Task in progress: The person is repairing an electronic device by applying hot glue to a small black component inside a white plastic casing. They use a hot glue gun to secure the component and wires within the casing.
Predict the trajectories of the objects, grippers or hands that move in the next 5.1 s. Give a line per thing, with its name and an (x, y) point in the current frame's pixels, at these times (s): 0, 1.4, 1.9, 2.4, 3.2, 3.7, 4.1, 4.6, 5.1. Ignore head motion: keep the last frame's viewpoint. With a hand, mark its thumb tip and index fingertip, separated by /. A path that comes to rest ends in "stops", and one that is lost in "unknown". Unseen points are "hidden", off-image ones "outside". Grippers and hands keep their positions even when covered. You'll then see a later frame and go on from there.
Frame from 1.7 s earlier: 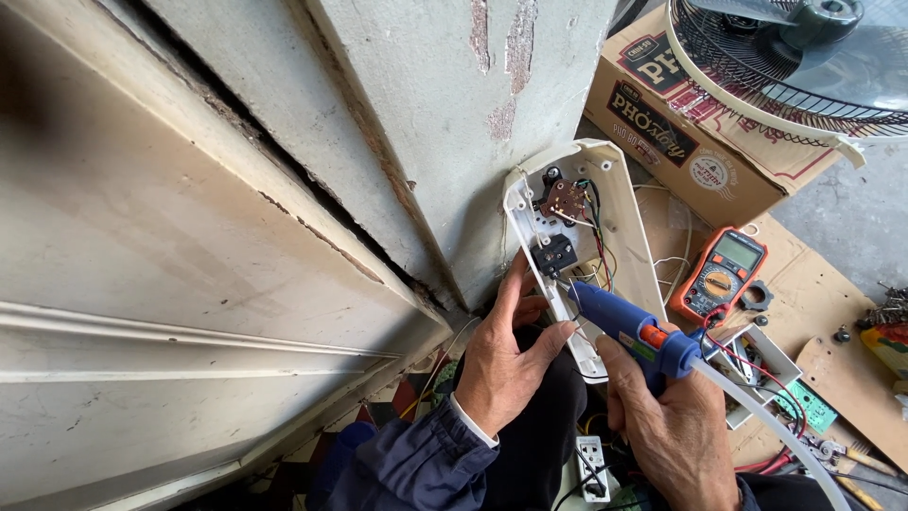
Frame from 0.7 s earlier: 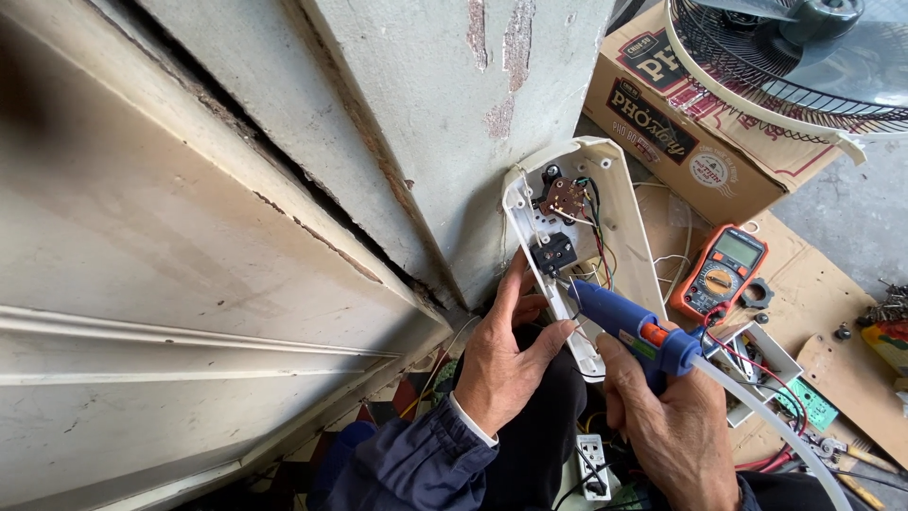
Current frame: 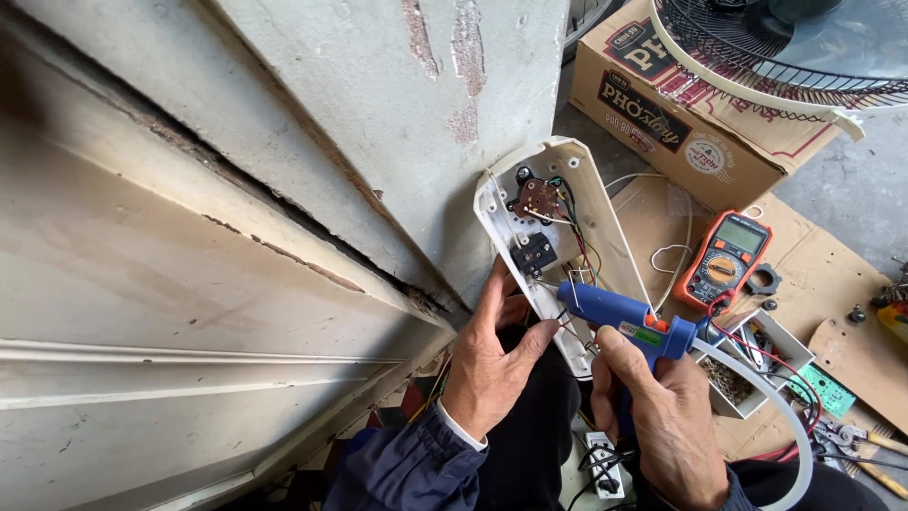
right hand: (607, 329)/(598, 383) (613, 324)/(608, 377) (609, 327)/(609, 377) (610, 321)/(609, 377) (622, 324)/(594, 337) (613, 325)/(599, 376) (610, 324)/(604, 378) (608, 320)/(603, 374) (601, 330)/(599, 387)

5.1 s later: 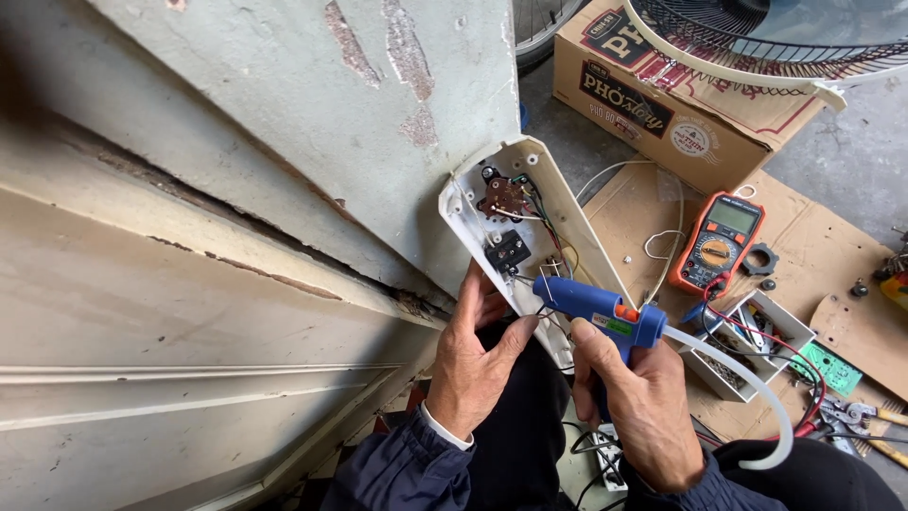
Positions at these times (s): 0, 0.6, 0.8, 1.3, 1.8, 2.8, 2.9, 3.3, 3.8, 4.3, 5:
blue hot glue gun: (602, 311) (559, 326) (562, 327) (553, 326) (542, 329) (574, 320) (580, 318) stops
left hand: (535, 318)/(487, 249) (519, 320)/(478, 245) (515, 319)/(476, 245) (512, 320)/(475, 245) (506, 323)/(478, 245) (514, 317)/(477, 245) stops
right hand: (578, 323)/(581, 380) (536, 347)/(559, 335) (536, 347)/(561, 327) (527, 347)/(556, 323) (515, 351)/(549, 316) (542, 339)/(561, 329) (547, 336)/(564, 335) (552, 330)/(559, 407) stops

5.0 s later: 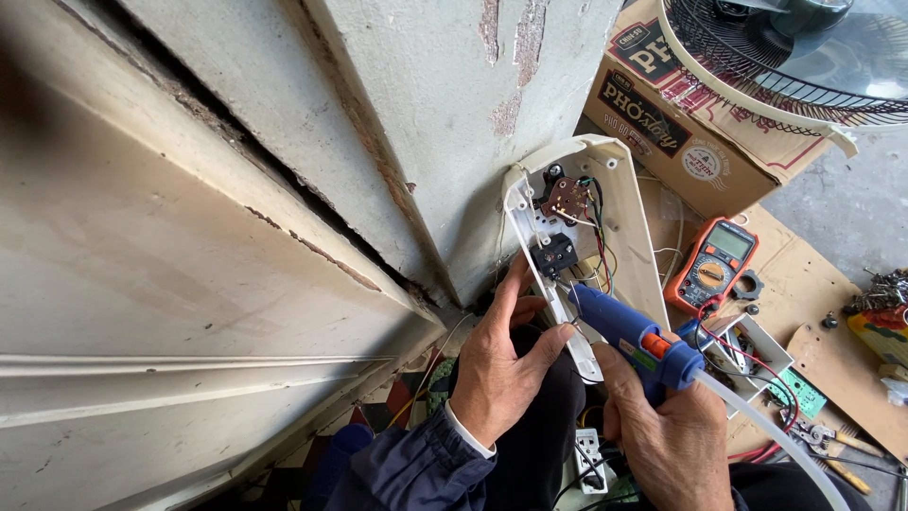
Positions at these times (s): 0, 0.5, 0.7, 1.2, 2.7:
blue hot glue gun: (638, 338) (647, 337) (643, 337) (642, 337) (753, 355)
right hand: (602, 348)/(608, 428) (611, 348)/(595, 377) (610, 345)/(591, 373) (609, 346)/(593, 380) (714, 363)/(689, 369)

